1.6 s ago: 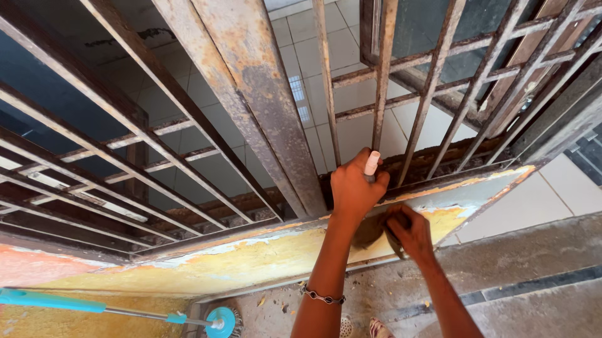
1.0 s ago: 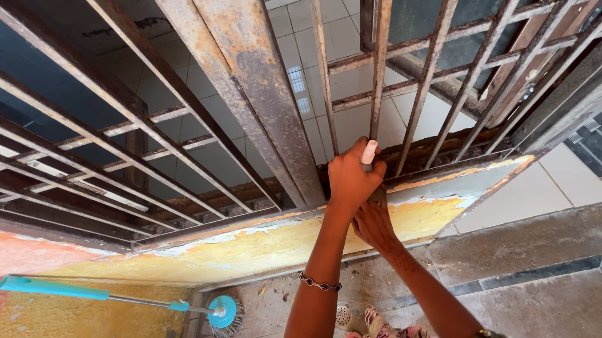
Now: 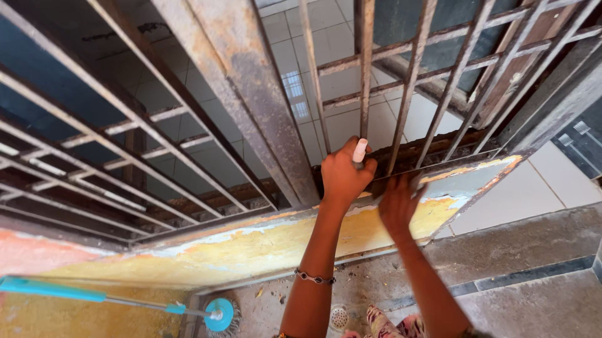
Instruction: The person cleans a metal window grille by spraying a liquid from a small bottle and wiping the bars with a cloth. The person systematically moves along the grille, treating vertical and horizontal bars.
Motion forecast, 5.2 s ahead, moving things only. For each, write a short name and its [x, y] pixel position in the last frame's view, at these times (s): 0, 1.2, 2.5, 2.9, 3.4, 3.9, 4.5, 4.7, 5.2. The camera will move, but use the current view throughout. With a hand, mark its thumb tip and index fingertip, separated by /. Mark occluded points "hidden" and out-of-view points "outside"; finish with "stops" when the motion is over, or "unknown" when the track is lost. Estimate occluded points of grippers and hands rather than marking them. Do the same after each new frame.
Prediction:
small clear spray bottle: [358, 157] [350, 156] [345, 156] [343, 154] [345, 155] [354, 157] stops
brown-grey wiping cloth: [384, 186] [455, 164] [453, 166] [454, 164] [413, 182] [382, 193] [365, 202] [390, 189] [402, 187]
left hand: [369, 159]/[364, 150] [363, 156]/[357, 149] [357, 155]/[357, 148] [356, 154]/[355, 147] [358, 153]/[355, 148] [367, 155]/[362, 151] [367, 162]/[361, 155] [364, 161]/[361, 155] [362, 156]/[359, 153]
right hand: [389, 190]/[393, 176] [450, 168]/[454, 160] [468, 171]/[467, 154] [461, 170]/[462, 160] [415, 200]/[419, 170] [394, 197]/[384, 183] [371, 213]/[356, 196] [387, 189]/[386, 183] [409, 194]/[402, 184]

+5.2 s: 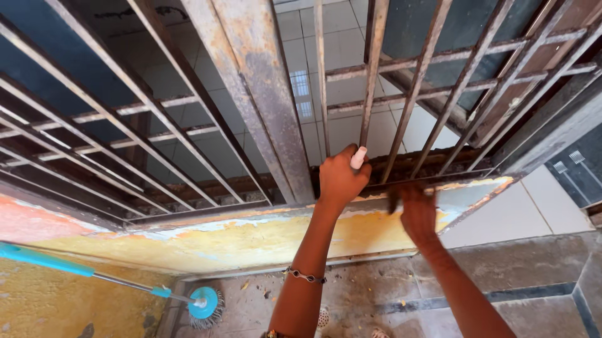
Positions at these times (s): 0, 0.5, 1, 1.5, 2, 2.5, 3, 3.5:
small clear spray bottle: [357, 163] [357, 162] [362, 166] [245, 219] [253, 231] [228, 222] [249, 193] [244, 188]
brown-grey wiping cloth: [400, 195] [366, 197] [358, 205] [326, 74] [329, 188] [328, 186] [305, 201] [306, 159]
left hand: [365, 162]/[362, 158] [366, 161]/[363, 158] [370, 171]/[364, 153] [256, 204]/[256, 200] [262, 220]/[256, 224] [236, 208]/[227, 198] [259, 187]/[250, 183] [251, 178]/[247, 173]
right hand: [406, 203]/[401, 193] [369, 210]/[358, 192] [356, 206]/[351, 203] [320, 112]/[309, 73] [324, 206]/[320, 198] [321, 199]/[320, 194] [311, 210]/[307, 204] [293, 175]/[285, 166]

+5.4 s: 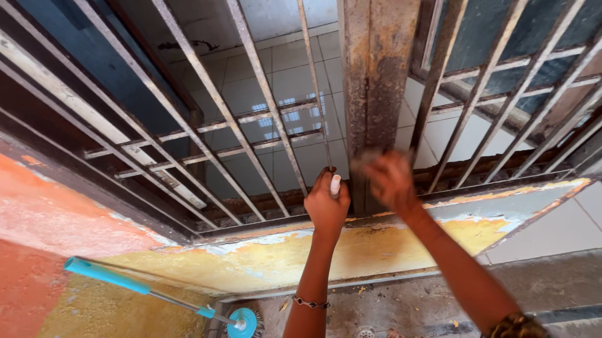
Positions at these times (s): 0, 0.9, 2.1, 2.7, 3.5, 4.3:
small clear spray bottle: [335, 189] [334, 189] [344, 279] [379, 282] [379, 218] [390, 246]
brown-grey wiping cloth: [374, 161] [368, 121] [364, 249] [348, 251] [343, 298] [325, 261]
left hand: [338, 180]/[334, 171] [337, 179]/[334, 170] [361, 257]/[361, 252] [350, 265]/[344, 238] [339, 301]/[339, 287] [337, 268]/[302, 252]
right hand: [371, 186]/[363, 166] [367, 138]/[355, 122] [373, 274]/[378, 234] [382, 286]/[372, 241] [362, 206]/[380, 187] [372, 239]/[386, 217]

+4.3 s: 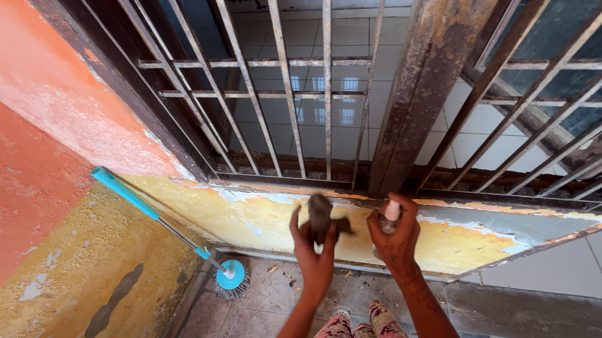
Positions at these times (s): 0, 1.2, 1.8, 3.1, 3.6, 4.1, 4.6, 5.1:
small clear spray bottle: [388, 222] [435, 135] [417, 106] [407, 108] [417, 107] [412, 109] [420, 135] [416, 129]
brown-grey wiping cloth: [324, 219] [350, 155] [361, 112] [354, 139] [358, 157] [305, 176] [355, 130] [336, 173]
left hand: [333, 227]/[304, 205] [341, 162]/[345, 149] [368, 109]/[349, 104] [362, 142]/[348, 128] [363, 162]/[357, 149] [320, 184]/[301, 159] [355, 138]/[346, 124] [336, 191]/[325, 164]
right hand: [373, 212]/[393, 194] [424, 123]/[451, 89] [399, 103]/[409, 80] [391, 102]/[395, 87] [401, 101]/[405, 90] [404, 103]/[407, 93] [412, 124]/[443, 117] [411, 124]/[445, 113]

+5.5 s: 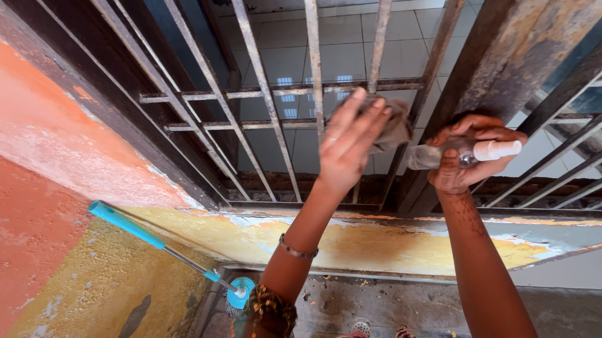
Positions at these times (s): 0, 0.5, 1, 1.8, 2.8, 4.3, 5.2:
small clear spray bottle: [458, 154] [461, 155] [461, 156] [458, 155] [462, 154] [446, 135] [414, 125]
brown-grey wiping cloth: [386, 122] [386, 112] [380, 136] [362, 119] [388, 118] [324, 130] [334, 122]
left hand: [367, 131]/[381, 114] [373, 124]/[383, 115] [366, 145]/[375, 132] [361, 138]/[367, 127] [388, 138]/[400, 124] [321, 153]/[326, 138] [334, 138]/[341, 125]
right hand: [454, 151]/[486, 135] [457, 148]/[499, 131] [460, 151]/[502, 133] [452, 148]/[487, 133] [454, 148]/[490, 134] [433, 120]/[446, 115] [405, 120]/[430, 100]

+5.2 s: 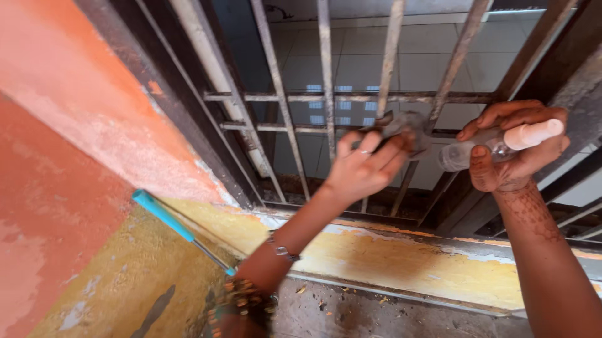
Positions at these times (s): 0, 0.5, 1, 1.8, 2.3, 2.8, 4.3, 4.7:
small clear spray bottle: [491, 146] [499, 152] [498, 153] [481, 161] [413, 249] [394, 255] [395, 262] [466, 166]
brown-grey wiping cloth: [397, 134] [371, 164] [381, 151] [368, 200] [373, 204] [373, 205] [367, 204] [380, 153]
left hand: [394, 151]/[404, 138] [359, 186]/[368, 167] [389, 153]/[377, 150] [373, 206]/[363, 208] [375, 208]/[365, 206] [375, 210]/[365, 205] [375, 206]/[363, 203] [384, 149]/[374, 151]
right hand: [482, 140]/[514, 122] [486, 146]/[518, 125] [483, 145]/[519, 126] [471, 149]/[522, 130] [398, 232]/[426, 210] [382, 238]/[407, 234] [380, 250]/[402, 237] [440, 151]/[452, 139]

